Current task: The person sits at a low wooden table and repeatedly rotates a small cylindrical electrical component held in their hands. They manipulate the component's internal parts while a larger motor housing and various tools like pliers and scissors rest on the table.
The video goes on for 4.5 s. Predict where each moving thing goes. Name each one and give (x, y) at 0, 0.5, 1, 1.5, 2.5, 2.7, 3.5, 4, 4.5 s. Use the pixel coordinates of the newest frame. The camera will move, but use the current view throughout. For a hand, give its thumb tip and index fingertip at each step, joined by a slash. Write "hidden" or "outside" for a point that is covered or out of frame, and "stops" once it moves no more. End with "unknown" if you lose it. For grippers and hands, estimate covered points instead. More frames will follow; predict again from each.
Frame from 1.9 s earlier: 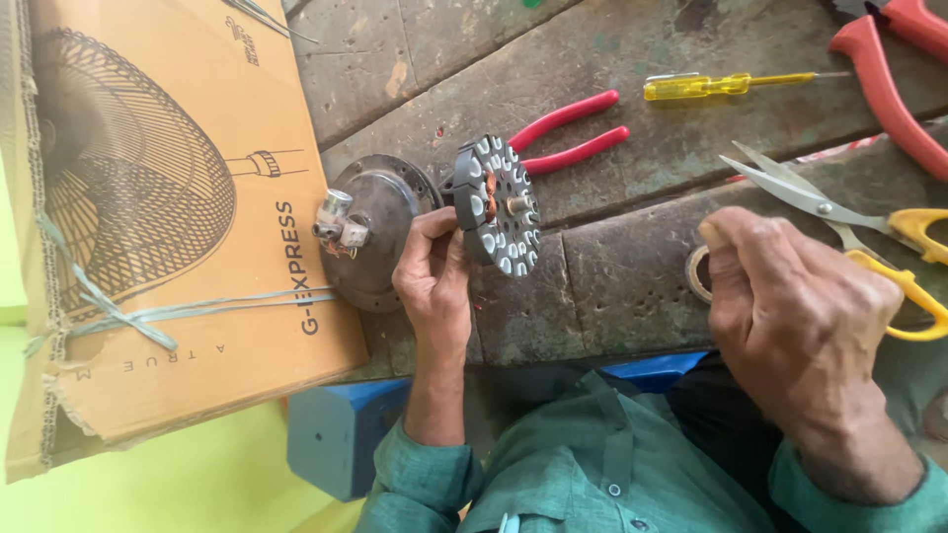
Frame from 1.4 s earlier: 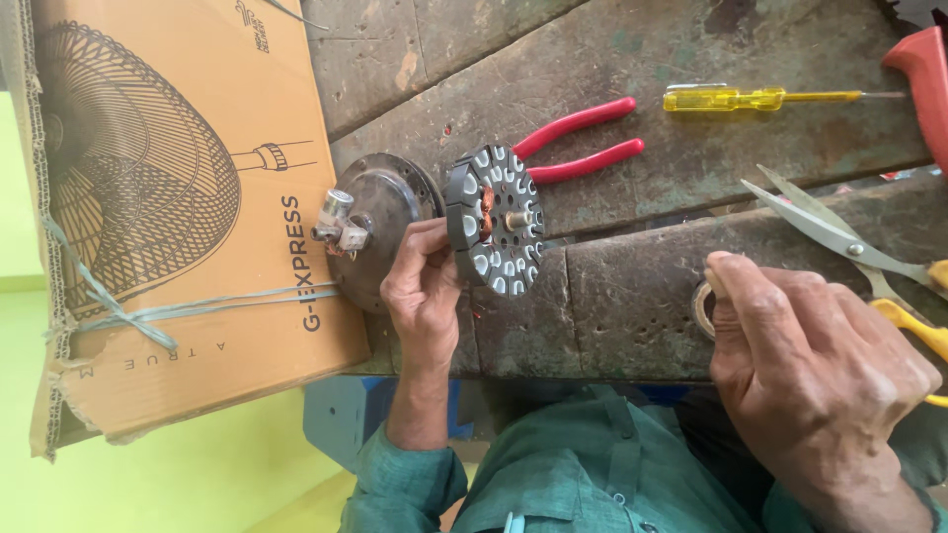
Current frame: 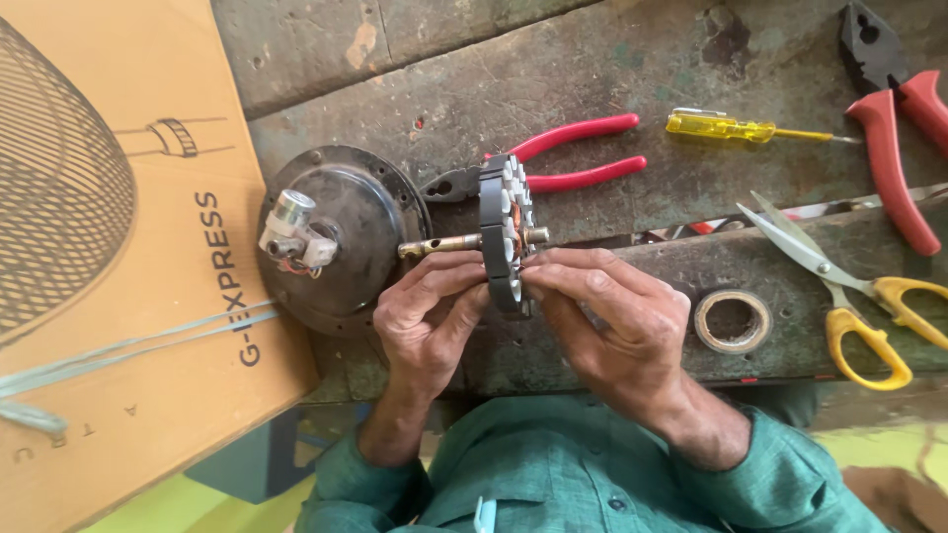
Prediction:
round black fan stator with metal shaft: (505, 232) (507, 232) (498, 229) (500, 234) (509, 238) (512, 238) (522, 242) (527, 232) (526, 226)
left hand: (494, 289)/(488, 266) (504, 291)/(498, 266) (504, 287)/(489, 265) (501, 288)/(491, 265) (501, 291)/(493, 267) (502, 291)/(494, 268) (506, 320)/(484, 234) (494, 314)/(486, 230) (484, 300)/(471, 226)

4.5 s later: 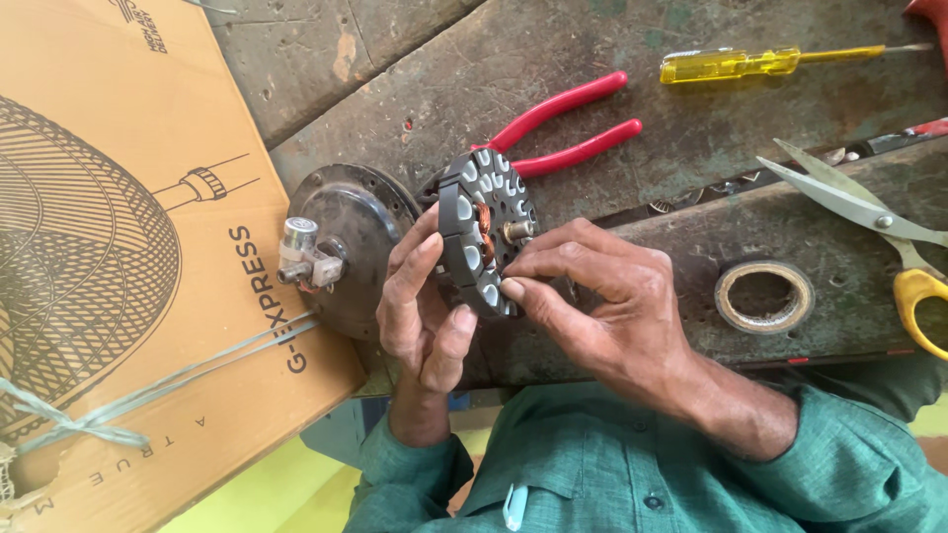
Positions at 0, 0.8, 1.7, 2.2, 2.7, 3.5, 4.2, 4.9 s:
round black fan stator with metal shaft: (486, 232) (482, 237) (447, 263) (465, 256) (475, 251) (486, 237) (483, 245) (442, 281)
left hand: (462, 308)/(432, 239) (479, 333)/(430, 289) (565, 410)/(545, 383) (466, 327)/(472, 315) (463, 284)/(470, 271) (472, 272)/(475, 262) (471, 263)/(471, 258) (560, 437)/(542, 420)
right hand: (520, 291)/(516, 271) (540, 271)/(530, 245) (576, 350)/(567, 341) (516, 296)/(510, 291) (527, 276)/(523, 265) (545, 246)/(545, 235) (705, 233)/(713, 229) (556, 391)/(559, 384)

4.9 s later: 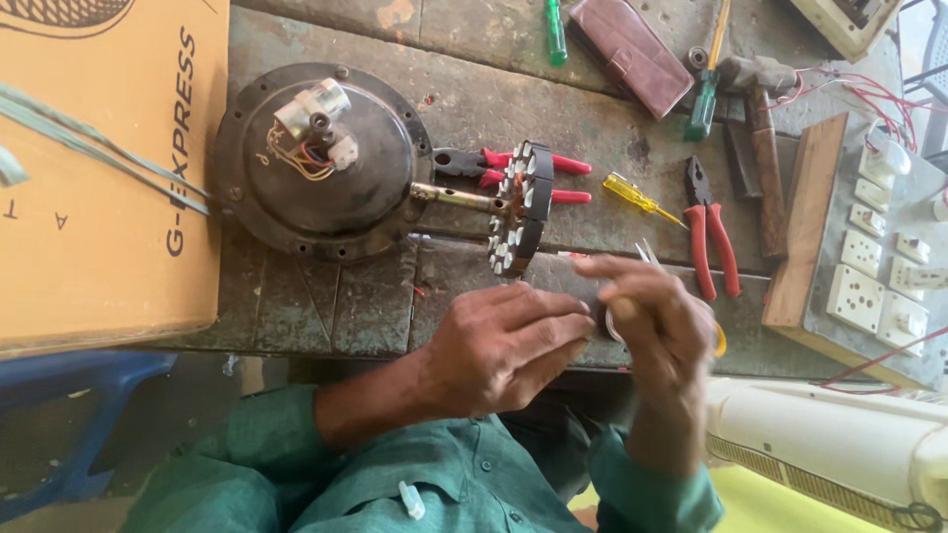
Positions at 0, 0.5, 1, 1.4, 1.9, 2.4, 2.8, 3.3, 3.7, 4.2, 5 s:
round black fan stator with metal shaft: (521, 209) (519, 198) (515, 205) (515, 203) (518, 203) (527, 201) (527, 201) (536, 203) (524, 212) (511, 205) (551, 204)
left hand: (583, 345)/(590, 323) (498, 250)/(500, 243) (491, 226)/(489, 225) (494, 225)/(494, 224) (497, 219)/(493, 212) (563, 300)/(569, 268) (579, 337)/(588, 318) (502, 240)/(504, 236) (496, 225)/(499, 220) (491, 215)/(496, 206) (594, 326)/(608, 295)
right hand: (615, 298)/(610, 297) (559, 236)/(562, 232) (563, 228)/(565, 223) (567, 229)/(565, 223) (626, 255)/(622, 257) (628, 344)/(627, 333) (591, 268)/(581, 265) (572, 240)/(579, 234) (577, 231)/(580, 225) (641, 231)/(640, 239) (637, 343)/(638, 331)

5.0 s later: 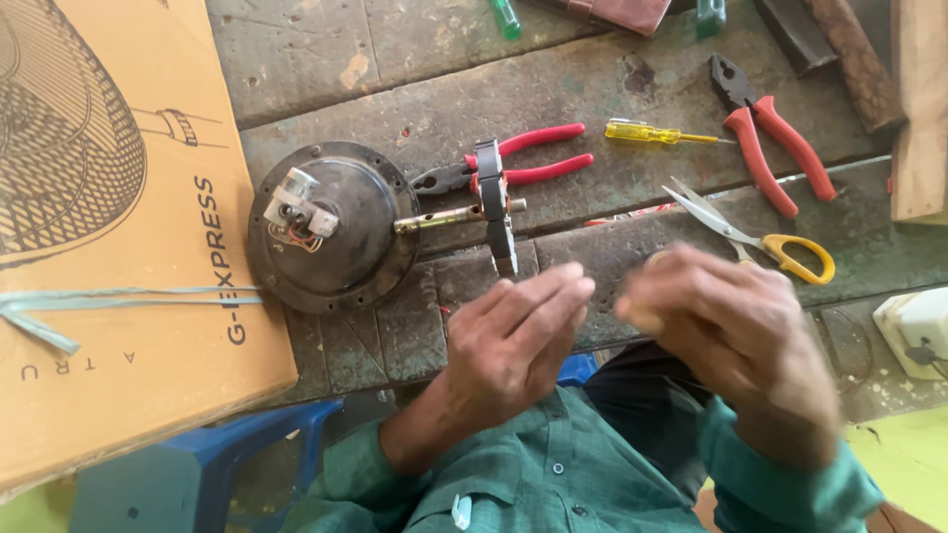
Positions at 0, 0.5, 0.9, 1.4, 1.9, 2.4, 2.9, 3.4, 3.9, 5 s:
left hand: (584, 314)/(581, 281) (470, 258)/(475, 251) (469, 237)/(474, 232) (470, 238)/(473, 229) (474, 230)/(474, 225) (577, 304)/(580, 275) (484, 272)/(481, 261) (463, 251)/(460, 244) (464, 239)/(461, 233) (464, 231)/(466, 221)
right hand: (641, 322)/(640, 308) (528, 239)/(538, 230) (529, 227)/(534, 217) (552, 211)/(558, 205) (645, 199)/(654, 201) (648, 311)/(650, 294) (536, 248)/(538, 237) (529, 241)/(538, 227) (537, 228)/(540, 216) (648, 221)/(657, 218)

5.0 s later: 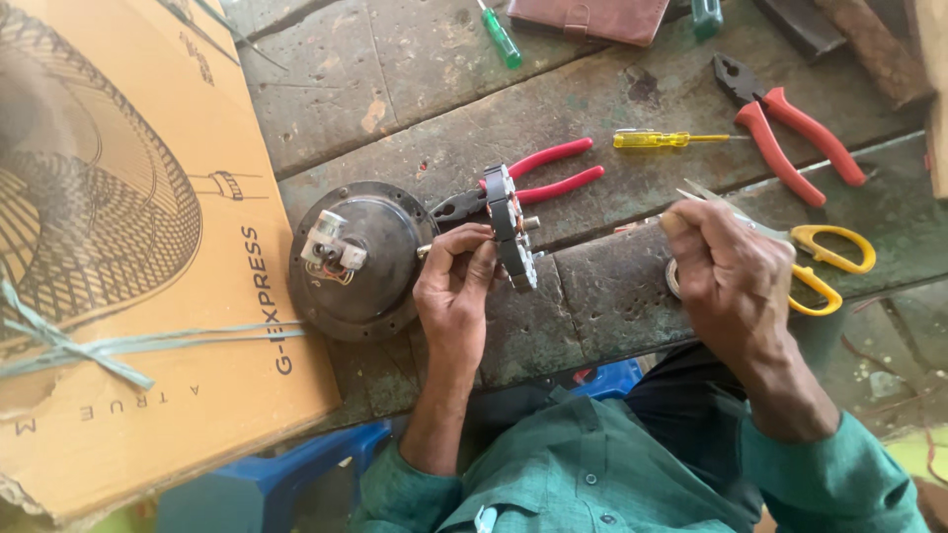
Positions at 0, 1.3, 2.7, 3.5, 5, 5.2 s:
left hand: (486, 245)/(487, 236) (491, 263)/(494, 254) (500, 245)/(500, 236) (547, 311)/(540, 303) (485, 238)/(484, 234) (483, 240)/(482, 235)
right hand: (666, 219)/(675, 216) (547, 243)/(549, 234) (656, 224)/(666, 219) (561, 275)/(554, 260) (636, 212)/(648, 210) (664, 227)/(672, 221)

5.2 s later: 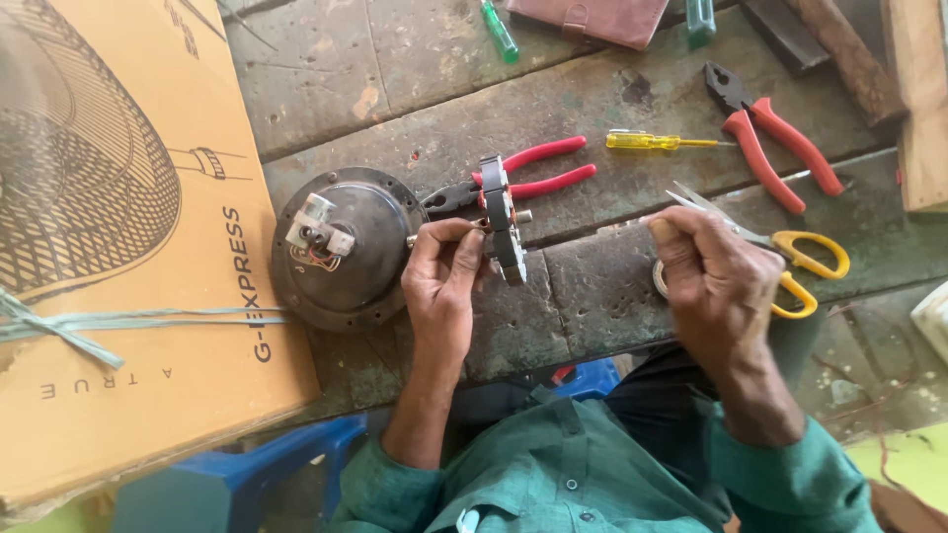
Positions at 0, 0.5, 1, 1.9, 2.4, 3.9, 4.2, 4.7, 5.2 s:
left hand: (476, 235)/(475, 230) (592, 321)/(589, 303) (482, 267)/(482, 256) (482, 243)/(481, 235) (485, 241)/(484, 228) (471, 239)/(472, 224) (475, 240)/(474, 217) (490, 242)/(482, 212) (474, 242)/(473, 210)
right hand: (652, 226)/(659, 220) (593, 281)/(589, 263) (541, 247)/(544, 236) (552, 217)/(553, 210) (607, 207)/(613, 204) (596, 186)/(604, 185) (598, 180)/(606, 180) (605, 169)/(614, 168) (607, 162)/(618, 162)

